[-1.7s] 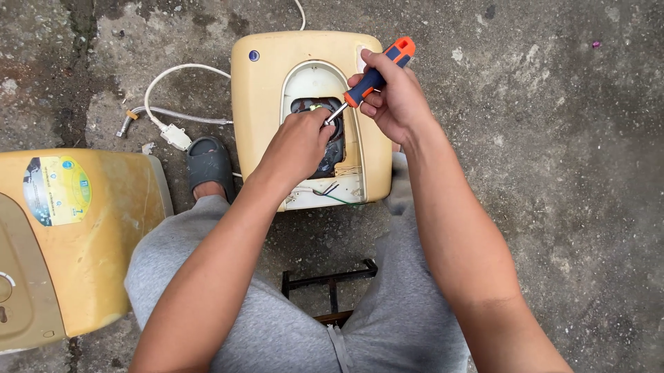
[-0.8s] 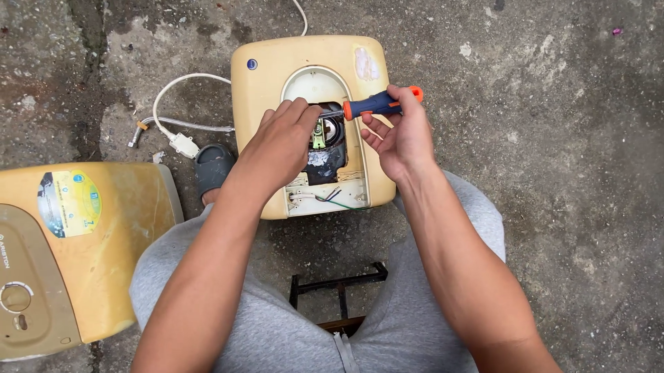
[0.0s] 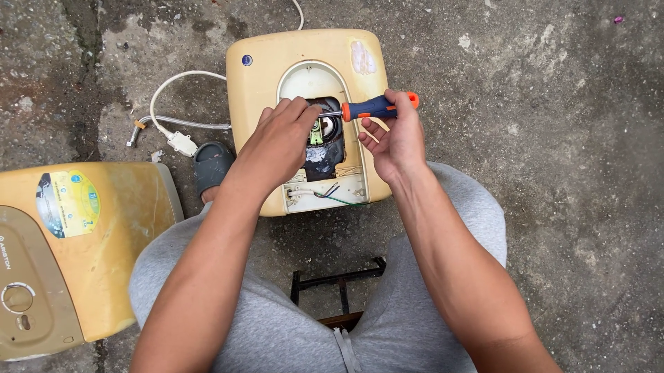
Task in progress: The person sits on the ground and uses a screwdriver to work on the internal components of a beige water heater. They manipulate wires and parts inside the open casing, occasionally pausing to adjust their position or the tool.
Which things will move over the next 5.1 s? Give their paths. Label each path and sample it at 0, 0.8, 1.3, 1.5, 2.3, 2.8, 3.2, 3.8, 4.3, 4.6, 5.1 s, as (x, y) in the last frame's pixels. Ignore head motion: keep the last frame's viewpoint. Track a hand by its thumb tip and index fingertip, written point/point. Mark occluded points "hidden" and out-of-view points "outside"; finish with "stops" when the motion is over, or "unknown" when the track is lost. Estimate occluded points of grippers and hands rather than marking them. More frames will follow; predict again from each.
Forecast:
blue and orange screwdriver: (370, 108) (370, 108) (370, 109) (369, 109) (368, 97) (346, 54) (338, 57) (366, 85) (373, 113) stops
left hand: (295, 126)/(319, 111) (294, 128)/(318, 114) (293, 129)/(316, 114) (294, 130)/(317, 114) (303, 135)/(319, 112) (321, 135)/(320, 107) (324, 125)/(320, 115) (315, 121)/(316, 108) (303, 123)/(321, 116) (308, 124)/(320, 120) (315, 123)/(321, 121)
right hand: (387, 89)/(388, 103) (388, 91)/(388, 107) (387, 91)/(387, 107) (386, 93)/(385, 107) (367, 84)/(377, 85) (338, 46)/(349, 29) (328, 43)/(335, 32) (381, 66)/(376, 66) (389, 95)/(389, 106) stops

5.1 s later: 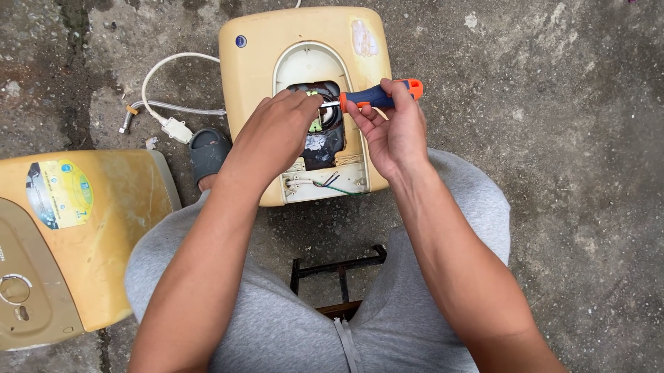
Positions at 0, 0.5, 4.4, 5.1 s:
blue and orange screwdriver: (371, 97) (359, 71) (219, 182) (177, 172)
metal socket wrench: hidden hidden (295, 220) (244, 175)
left hand: (312, 109)/(319, 107) (300, 90)/(310, 84) (242, 220)/(251, 227) (212, 184)/(222, 183)
right hand: (385, 78)/(388, 89) (365, 49)/(377, 58) (372, 138)/(380, 110) (368, 139)/(368, 114)

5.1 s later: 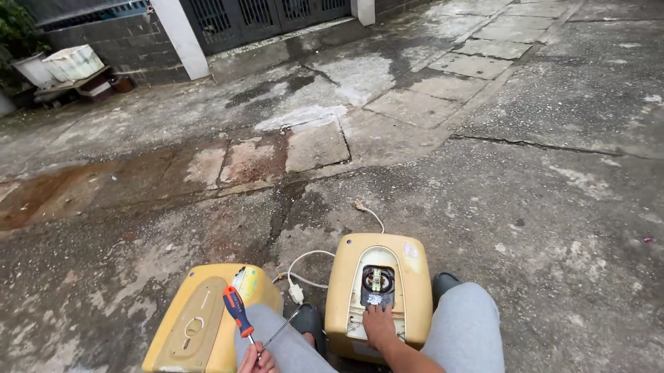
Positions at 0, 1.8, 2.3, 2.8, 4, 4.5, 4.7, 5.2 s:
blue and orange screwdriver: (240, 316) (353, 280) (386, 313) (417, 343) (382, 320) stops
metal socket wrench: (278, 332) (374, 314) (379, 340) (385, 369) hidden hidden hidden hidden
left hand: (254, 333)/(262, 333) (359, 313)/(365, 316) unknown

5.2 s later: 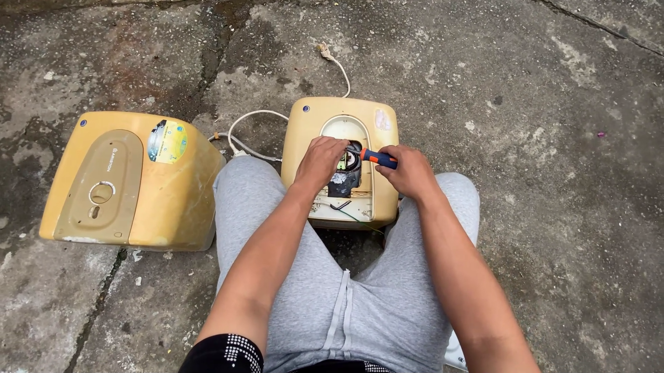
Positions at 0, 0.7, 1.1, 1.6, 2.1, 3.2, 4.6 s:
blue and orange screwdriver: (375, 157) (374, 152) (374, 147) (380, 144) (380, 148) (369, 127) (364, 144)
left hand: (342, 150)/(349, 145) (338, 150)/(345, 146) (344, 149)/(345, 142) (347, 156)/(347, 138) (344, 160)/(343, 141) (343, 150)/(338, 156) (334, 142)/(336, 142)
right hand: (380, 171)/(380, 156) (377, 161)/(382, 147) (381, 147)/(389, 137) (387, 143)/(401, 130) (379, 148)/(394, 135) (374, 123)/(389, 100) (376, 151)/(373, 142)

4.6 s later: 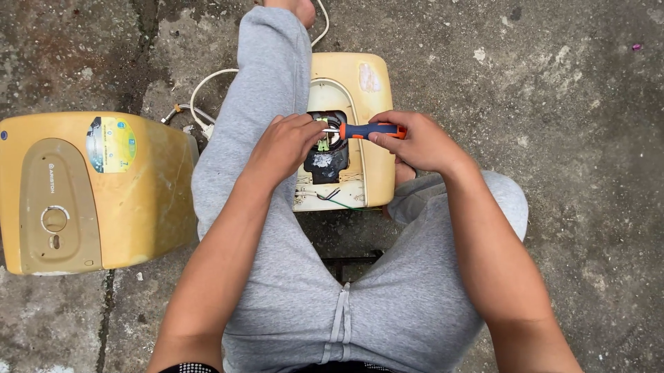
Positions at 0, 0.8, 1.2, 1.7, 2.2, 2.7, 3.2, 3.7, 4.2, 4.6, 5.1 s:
blue and orange screwdriver: (362, 131) (361, 134) (362, 103) (355, 103) (350, 101) (348, 110) (357, 144) (352, 141) (347, 143) (339, 146) (336, 146)
left hand: (322, 134)/(326, 132) (321, 137)/(325, 136) (330, 140)/(327, 149) (344, 151)/(347, 153) (347, 150)/(352, 150) (325, 138)/(325, 131) (333, 143)/(335, 141) (329, 145)/(331, 144) (324, 149)/(328, 145) (323, 152)/(326, 145) (323, 153)/(323, 147)
right hand: (377, 140)/(373, 125) (373, 142)/(371, 128) (374, 102)/(383, 63) (363, 101)/(364, 54) (356, 97)/(354, 49) (364, 95)/(366, 73) (374, 149)/(372, 147) (368, 149)/(362, 142) (363, 152)/(359, 140) (359, 153)/(355, 141) (353, 153)/(347, 142)

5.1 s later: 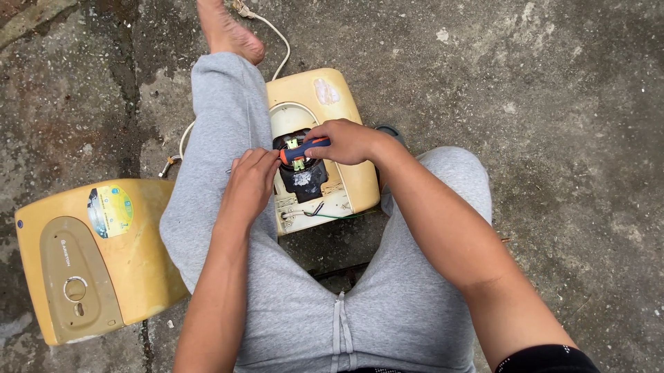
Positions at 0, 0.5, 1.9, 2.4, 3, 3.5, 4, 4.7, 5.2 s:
blue and orange screwdriver: (296, 152) (302, 120) (311, 132) (310, 131) (316, 133) (323, 138) (309, 112) (295, 132) (301, 138)
left hand: (281, 162)/(282, 156) (292, 153)/(296, 157) (287, 137)/(287, 143) (286, 136)/(289, 140) (291, 131)/(288, 139) (295, 136)/(291, 143) (289, 136)/(290, 140) (274, 136)/(278, 135) (278, 139)/(280, 140)
right hand: (312, 156)/(307, 147) (305, 107)/(306, 76) (327, 124)/(329, 128) (327, 124)/(329, 126) (329, 125)/(331, 134) (334, 130)/(338, 144) (314, 97)/(316, 94) (311, 123)/(317, 130) (318, 132)/(320, 142)

